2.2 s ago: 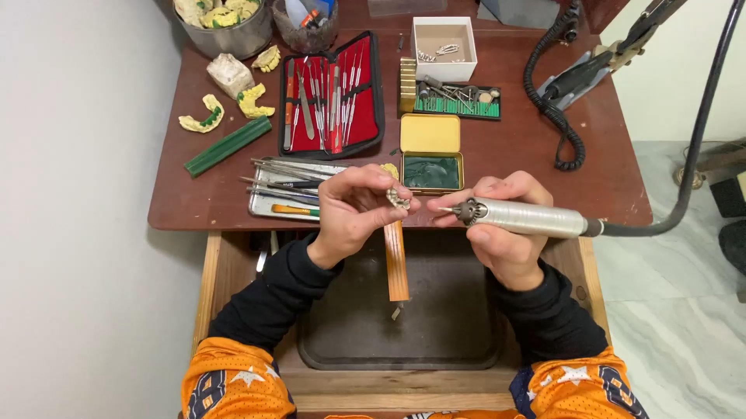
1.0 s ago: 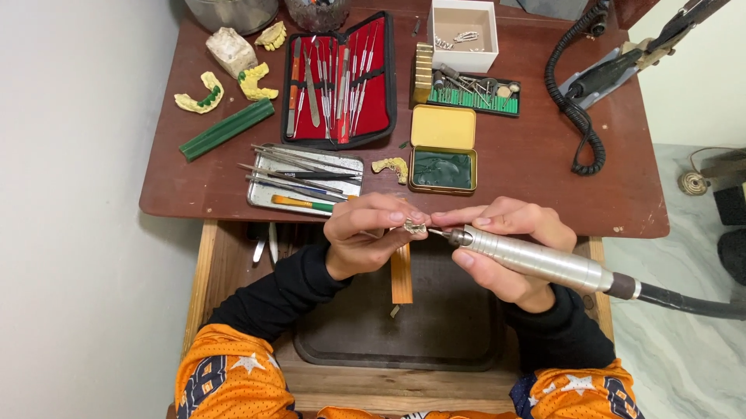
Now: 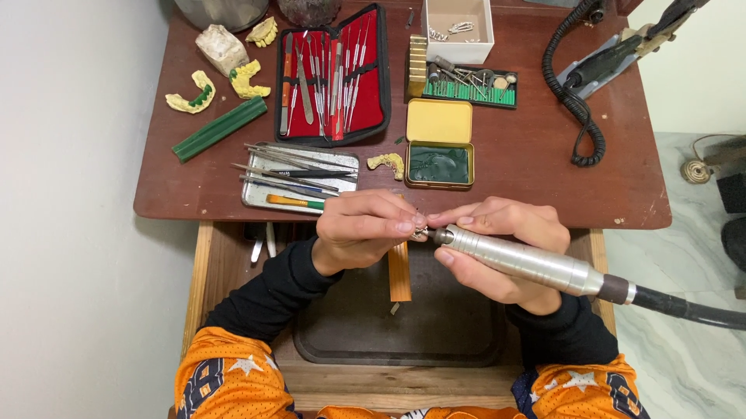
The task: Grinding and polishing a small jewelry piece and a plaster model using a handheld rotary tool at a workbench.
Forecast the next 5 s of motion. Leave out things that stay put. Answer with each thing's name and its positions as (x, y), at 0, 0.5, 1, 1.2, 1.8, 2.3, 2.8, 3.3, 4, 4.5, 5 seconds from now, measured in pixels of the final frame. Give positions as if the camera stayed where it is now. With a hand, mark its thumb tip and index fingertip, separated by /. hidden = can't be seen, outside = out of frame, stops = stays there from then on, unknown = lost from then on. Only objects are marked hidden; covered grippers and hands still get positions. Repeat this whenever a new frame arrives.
silver rotary tool handpiece: (520, 261) (523, 259) (525, 261) (526, 263) (521, 271) (524, 267) (523, 276) (522, 279) (569, 259) (564, 252) (561, 252)
small silver dental jewelry piece: (420, 232) (419, 237) (420, 240) (419, 241) (420, 240) (419, 243) (421, 244) (422, 242) (406, 240) (397, 234) (392, 233)
left hand: (419, 231)/(416, 234) (417, 236)/(417, 242) (415, 240)/(416, 246) (414, 237)/(414, 246) (418, 238)/(417, 244) (418, 240)/(417, 248) (418, 241)/(418, 249) (421, 240)/(419, 250) (421, 242)/(403, 233) (393, 236)/(406, 232) (390, 243)/(399, 227)
right hand: (431, 253)/(459, 233) (434, 256)/(461, 233) (437, 258)/(461, 236) (438, 262)/(463, 240) (435, 258)/(460, 240) (437, 261)/(462, 243) (432, 265)/(458, 248) (434, 259)/(459, 244) (488, 258)/(513, 236) (483, 250)/(514, 230) (479, 253)/(506, 228)

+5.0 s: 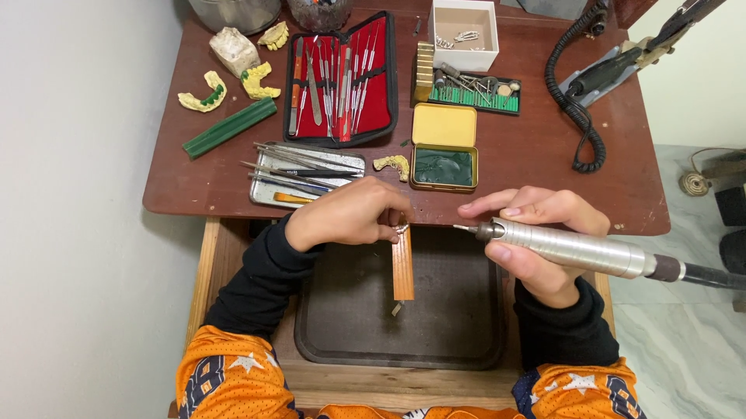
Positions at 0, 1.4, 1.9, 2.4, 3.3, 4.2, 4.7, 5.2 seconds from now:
silver rotary tool handpiece: (567, 247) (558, 232) (567, 228) (552, 231) (545, 233) stops
off-white plaster block: (234, 51) (242, 19) (411, 194) (430, 220) (427, 230) (427, 231) (430, 235) (430, 239)
left hand: (396, 241)/(406, 226) (271, 42)/outside (391, 213)/(390, 145) (410, 253)/(387, 199) (409, 273)/(381, 207) (412, 276)/(381, 209) (413, 279)/(382, 214) (413, 281)/(382, 217)
right hand: (487, 247)/(513, 223) (488, 231)/(511, 210) (509, 230)/(521, 208) (498, 237)/(507, 212) (492, 251)/(497, 215) (492, 255)/(497, 218) (499, 255)/(498, 217) (498, 252)/(498, 216)

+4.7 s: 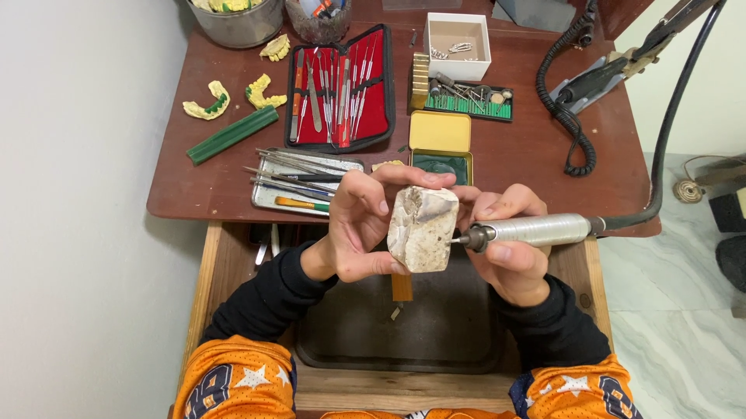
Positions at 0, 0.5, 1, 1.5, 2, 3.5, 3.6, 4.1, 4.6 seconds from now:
silver rotary tool handpiece: (532, 232) (531, 230) (532, 233) (555, 215) (537, 219) (518, 220) stops
off-white plaster block: (423, 229) (423, 234) (420, 231) (408, 219) (399, 238) (386, 247) (384, 247) (380, 249) (378, 255)
left hand: (409, 275)/(379, 213) (408, 278)/(378, 216) (407, 276)/(377, 215) (425, 261)/(380, 205) (401, 270)/(395, 206) (389, 277)/(393, 217) (386, 278)/(390, 218) (386, 281)/(389, 218) (380, 287)/(391, 217)
right hand: (491, 253)/(490, 217) (491, 250)/(490, 216) (490, 253)/(490, 219) (516, 230)/(516, 199) (483, 235)/(486, 214) (463, 245)/(466, 222) (464, 243)/(467, 219) (461, 242)/(464, 220) (458, 246)/(463, 223)

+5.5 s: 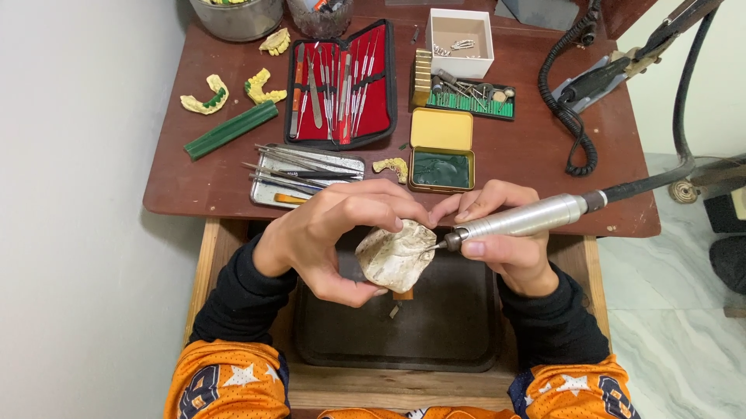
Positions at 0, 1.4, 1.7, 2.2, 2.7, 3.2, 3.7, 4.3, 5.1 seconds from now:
silver rotary tool handpiece: (520, 221) (537, 209) (543, 210) (546, 210) (548, 205) (551, 215) (554, 264) (544, 270) (538, 264)
small silver dental jewelry piece: hidden (398, 228) (398, 228) (398, 228) (412, 216) (425, 205) (426, 231) (432, 235) (434, 235)
off-white plaster block: (396, 256) (212, 27) (220, 39) (232, 54) stops
left hand: (387, 288)/(397, 230) (237, 34)/(187, 17) (234, 44)/(193, 37) (247, 58)/(210, 43) (404, 226)/(410, 205) (425, 211)/(437, 193) (429, 249)/(415, 222) (420, 243)/(421, 240) (420, 241)/(425, 244)
right hand: (467, 249)/(468, 222) (496, 226)/(495, 205) (507, 231)/(503, 206) (510, 229)/(504, 204) (514, 219)/(505, 185) (500, 230)/(506, 193) (474, 268)/(498, 235) (459, 267)/(486, 237) (454, 262)/(478, 233)

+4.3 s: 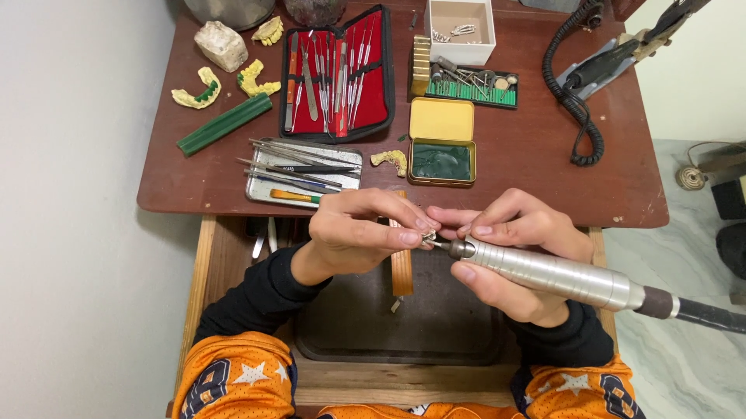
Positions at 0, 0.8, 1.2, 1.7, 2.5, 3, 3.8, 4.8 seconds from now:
silver rotary tool handpiece: (545, 272) (540, 266) (542, 269) (542, 276) (543, 279) (545, 274) (546, 281) (570, 275)
small silver dental jewelry piece: (428, 236) (430, 236) (432, 240) (431, 241) (432, 241) (432, 242) (433, 242) (430, 220)
left hand: (416, 244)/(417, 241) (416, 242)/(421, 245) (423, 251)/(424, 249) (424, 253)/(424, 252) (423, 256)/(422, 253) (422, 252)/(425, 250) (422, 257)/(423, 256) (422, 244)/(410, 231)
right hand: (457, 269)/(485, 238) (452, 264)/(476, 234) (453, 264)/(475, 234) (451, 269)/(474, 240) (453, 266)/(475, 239) (455, 269)/(475, 240) (455, 273)/(476, 245) (486, 266)/(513, 238)

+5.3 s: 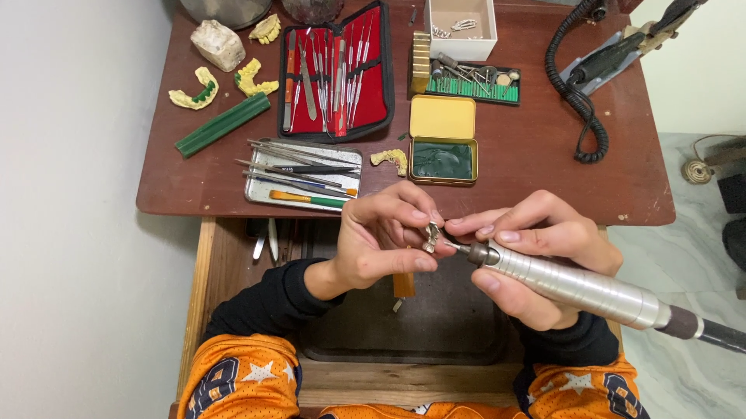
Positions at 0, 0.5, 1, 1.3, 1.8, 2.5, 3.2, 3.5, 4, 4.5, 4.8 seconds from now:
silver rotary tool handpiece: (569, 285) (567, 288) (559, 291) (553, 291) (552, 289) (553, 291) (552, 305) stops
small silver dental jewelry piece: (431, 236) (428, 244) (430, 247) (430, 248) (432, 251) (432, 256) stops
left hand: (430, 269)/(422, 223) (421, 242)/(413, 206) (429, 258)/(416, 242) (431, 257)/(418, 244) (425, 256)/(423, 248) (426, 265)/(423, 253) stops
right hand: (481, 276)/(510, 246) (474, 279)/(507, 246) (463, 281)/(490, 247) (457, 277)/(484, 244) (450, 280)/(481, 244) (455, 281)/(482, 245) (454, 294)/(483, 255) stops

